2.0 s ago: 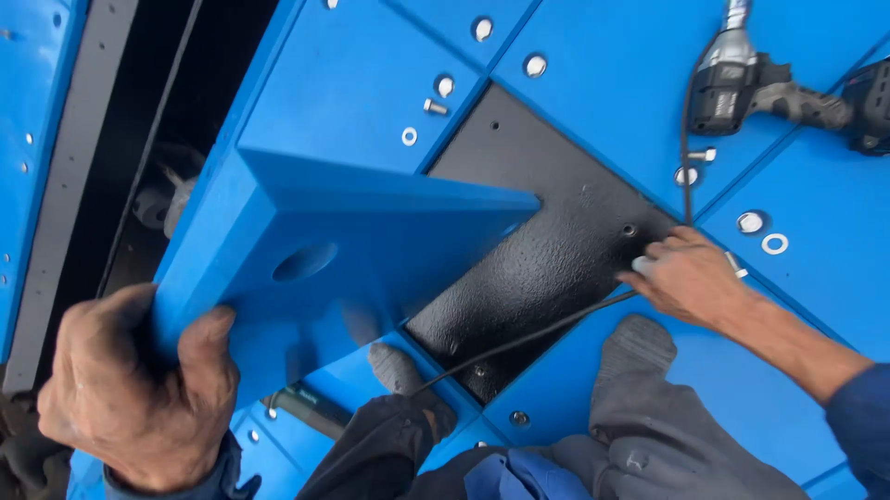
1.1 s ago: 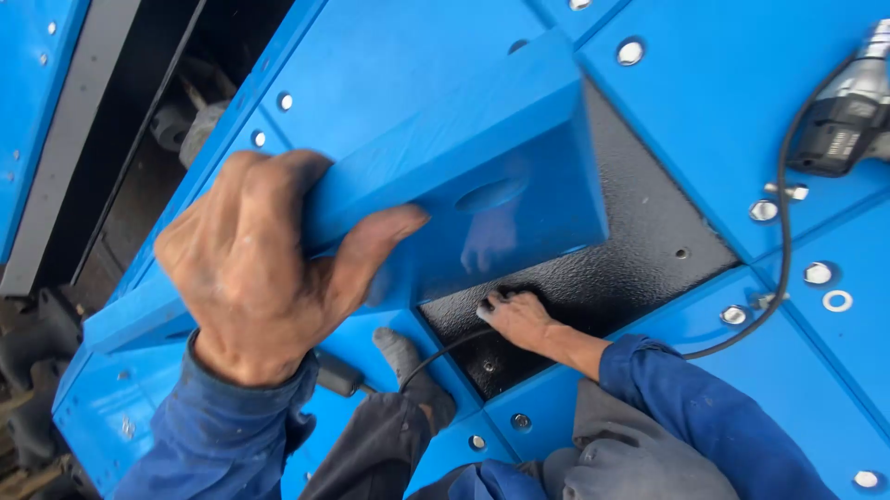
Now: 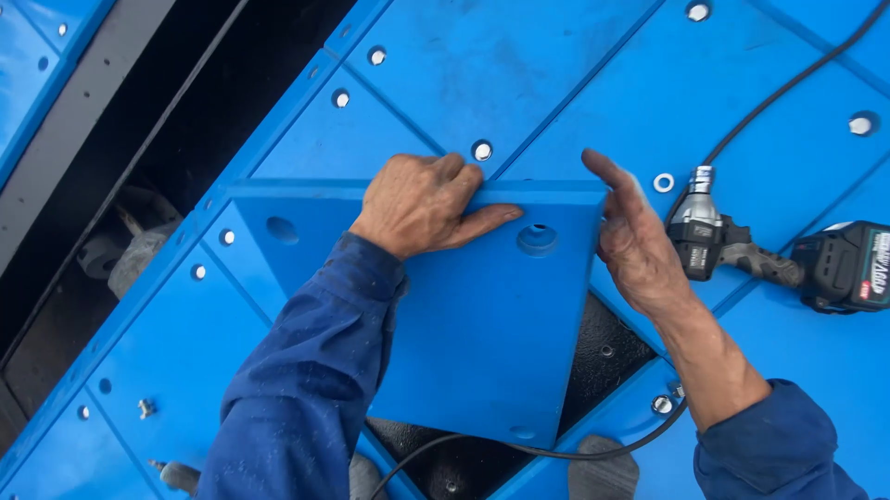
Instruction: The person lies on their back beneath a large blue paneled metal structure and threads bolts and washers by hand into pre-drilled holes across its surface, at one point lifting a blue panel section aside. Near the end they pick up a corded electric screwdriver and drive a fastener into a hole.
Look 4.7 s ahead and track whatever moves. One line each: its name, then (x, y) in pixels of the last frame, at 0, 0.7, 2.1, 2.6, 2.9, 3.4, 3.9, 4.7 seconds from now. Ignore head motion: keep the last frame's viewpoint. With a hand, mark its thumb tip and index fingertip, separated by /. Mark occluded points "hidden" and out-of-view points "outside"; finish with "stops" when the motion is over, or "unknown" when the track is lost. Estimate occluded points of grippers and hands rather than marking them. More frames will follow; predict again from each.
blue plastic panel with corner holes: (445, 306) (475, 293) (494, 321) (497, 330) (484, 343) (462, 343) (464, 344) (446, 355)
black power cord: (577, 456) (577, 456) (650, 432) (630, 437) (576, 413) (504, 412) stops
left hand: (513, 218)/(462, 195) (368, 345)/(340, 320) (641, 292)/(610, 292) (620, 327)/(598, 324) (441, 332)/(428, 308) (341, 382)/(318, 377) (291, 423)/(293, 402) (317, 428)/(313, 395)
right hand: (625, 235)/(598, 183) (642, 257)/(651, 262) (714, 361)/(737, 352) (704, 359)/(713, 352) (689, 355)/(705, 347) (604, 344)/(618, 326) (612, 383)/(617, 369) (599, 377)/(607, 366)

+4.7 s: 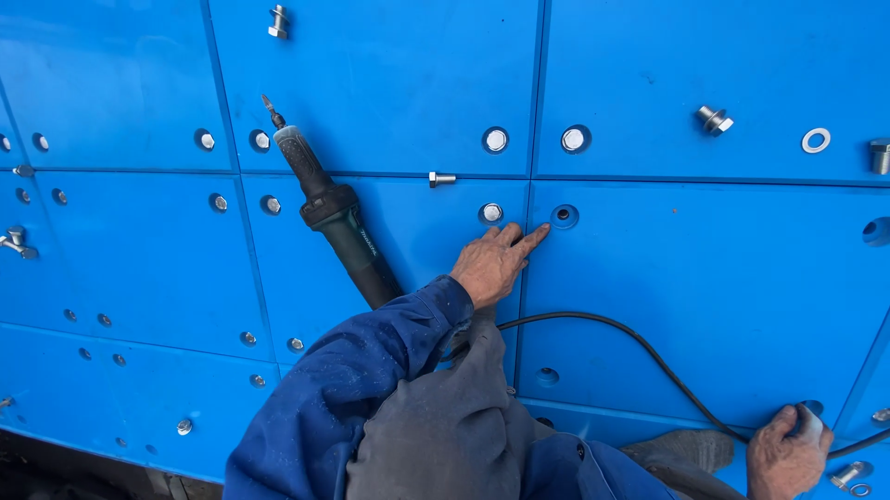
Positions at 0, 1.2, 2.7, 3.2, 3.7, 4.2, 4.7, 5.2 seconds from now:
blue plastic panel with corner holes: (702, 306) (707, 314) (712, 301) (711, 298) (708, 298) (711, 300) (695, 306) (674, 291)
left hand: (523, 262)/(544, 227) (569, 250)/(567, 221) (592, 226)/(565, 211) (597, 220)/(564, 212) (593, 218)/(558, 209) (591, 242)/(568, 222) (557, 346)/(549, 297) (507, 346)/(519, 319)
right hand: (787, 422)/(797, 417) (805, 416)/(815, 410) (822, 413)/(842, 419) (814, 402)/(829, 410) (816, 403)/(837, 411) (805, 403)/(827, 414) (797, 430)/(817, 432) (807, 418)/(830, 426)

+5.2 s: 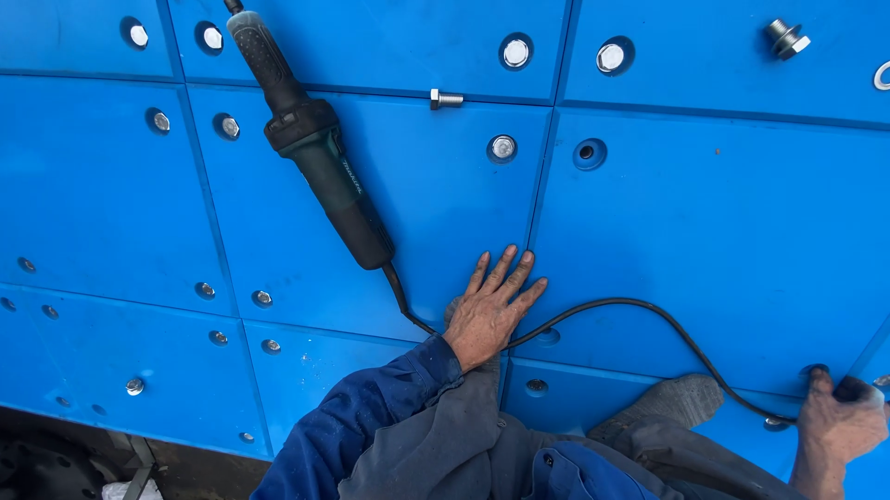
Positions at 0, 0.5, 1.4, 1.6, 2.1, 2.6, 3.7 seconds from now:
blue plastic panel with corner holes: (709, 250) (708, 252) (725, 251) (717, 256) (709, 266) (723, 242) (737, 242)
left hand: (523, 306)/(543, 276) (542, 322)/(553, 306) (560, 305)/(543, 228) (557, 299)/(539, 226) (553, 297)/(536, 229) (565, 295)/(549, 217) (531, 280)/(525, 208)
right hand: (819, 385)/(842, 394) (821, 377)/(832, 385) (829, 372)/(863, 390) (820, 373)/(853, 391) (819, 387)/(847, 399) (850, 366)/(880, 369) (856, 383)/(872, 379)

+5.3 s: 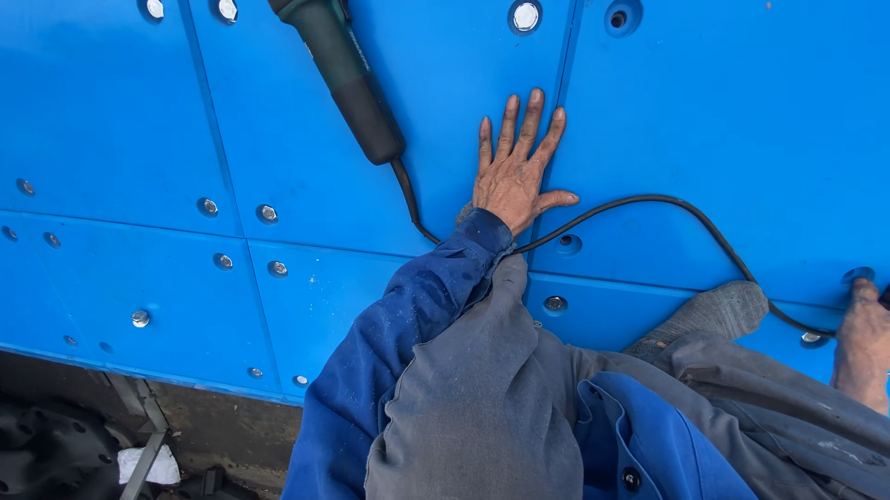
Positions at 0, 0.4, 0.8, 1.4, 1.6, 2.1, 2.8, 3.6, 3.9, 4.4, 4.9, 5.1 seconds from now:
blue plastic panel with corner holes: (723, 139) (727, 141) (751, 156) (741, 158) (738, 161) (736, 157) (724, 163) (731, 165) (735, 164) (731, 162) (723, 169) (723, 170)
left hand: (579, 208)/(564, 113) (573, 214)/(556, 120) (576, 214)/(560, 122) (617, 128)/(612, 35) (620, 125)/(613, 41) (620, 125)/(612, 41) (627, 118)/(617, 34) (627, 124)/(612, 43) (628, 123)/(613, 42) (624, 127)/(610, 39) (617, 120)/(596, 37) (616, 119)/(595, 39)

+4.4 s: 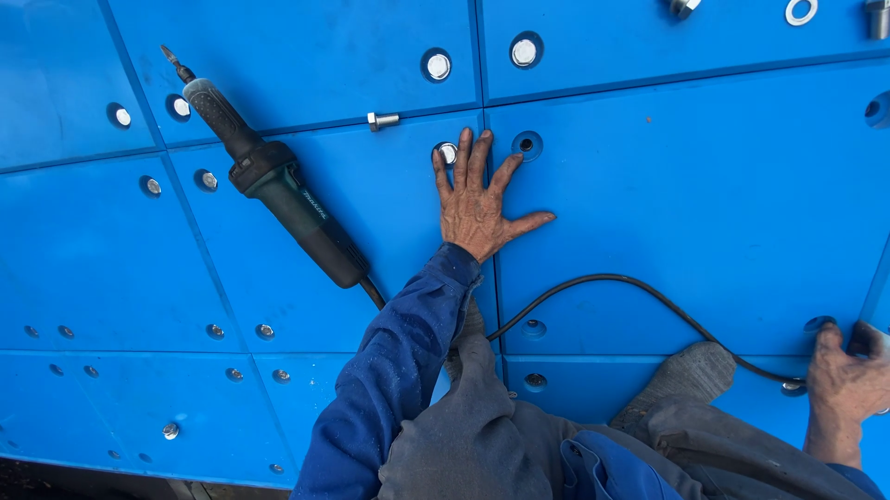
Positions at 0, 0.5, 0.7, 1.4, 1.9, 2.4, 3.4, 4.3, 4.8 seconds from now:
blue plastic panel with corner holes: (670, 225) (667, 231) (667, 231) (698, 222) (711, 230) (712, 237) (722, 232) (720, 223) (719, 214)
left hand: (552, 223)/(522, 155) (544, 218)/(511, 153) (544, 217)/(511, 154) (558, 207)/(530, 131) (557, 208)/(538, 133) (558, 209)/(541, 129) (540, 210)/(506, 138) stops
right hand: (831, 345)/(856, 339) (836, 352)/(858, 347) (835, 354)/(859, 351) (846, 319)/(877, 322) (841, 324)/(876, 319) (855, 321)/outside (866, 340)/(887, 333) (868, 337)/(887, 331) (865, 334)/outside

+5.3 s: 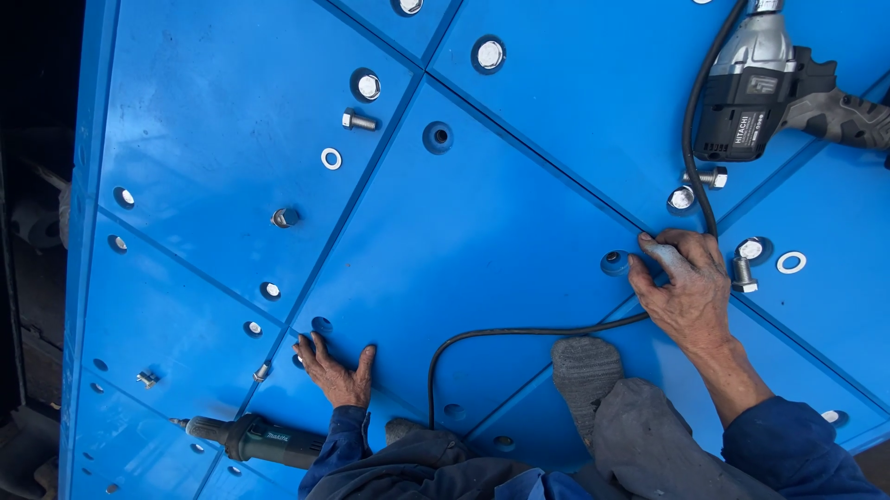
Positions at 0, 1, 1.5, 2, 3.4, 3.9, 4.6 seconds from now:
blue plastic panel with corner holes: (456, 278) (475, 269) (430, 305) (443, 280) (485, 274) (610, 229) (414, 315)
silver hex bolt: (261, 371) (261, 371) (261, 371) (261, 371) (261, 371) (261, 371) (303, 375)
left hand: (373, 350)/(311, 336) (373, 348)/(309, 337) (390, 365)/(323, 346) (389, 376)/(319, 373) (389, 390)/(344, 357) (292, 380)/(265, 381) (297, 392)/(298, 380)
right hand: (631, 262)/(640, 243) (661, 269)/(665, 252) unknown

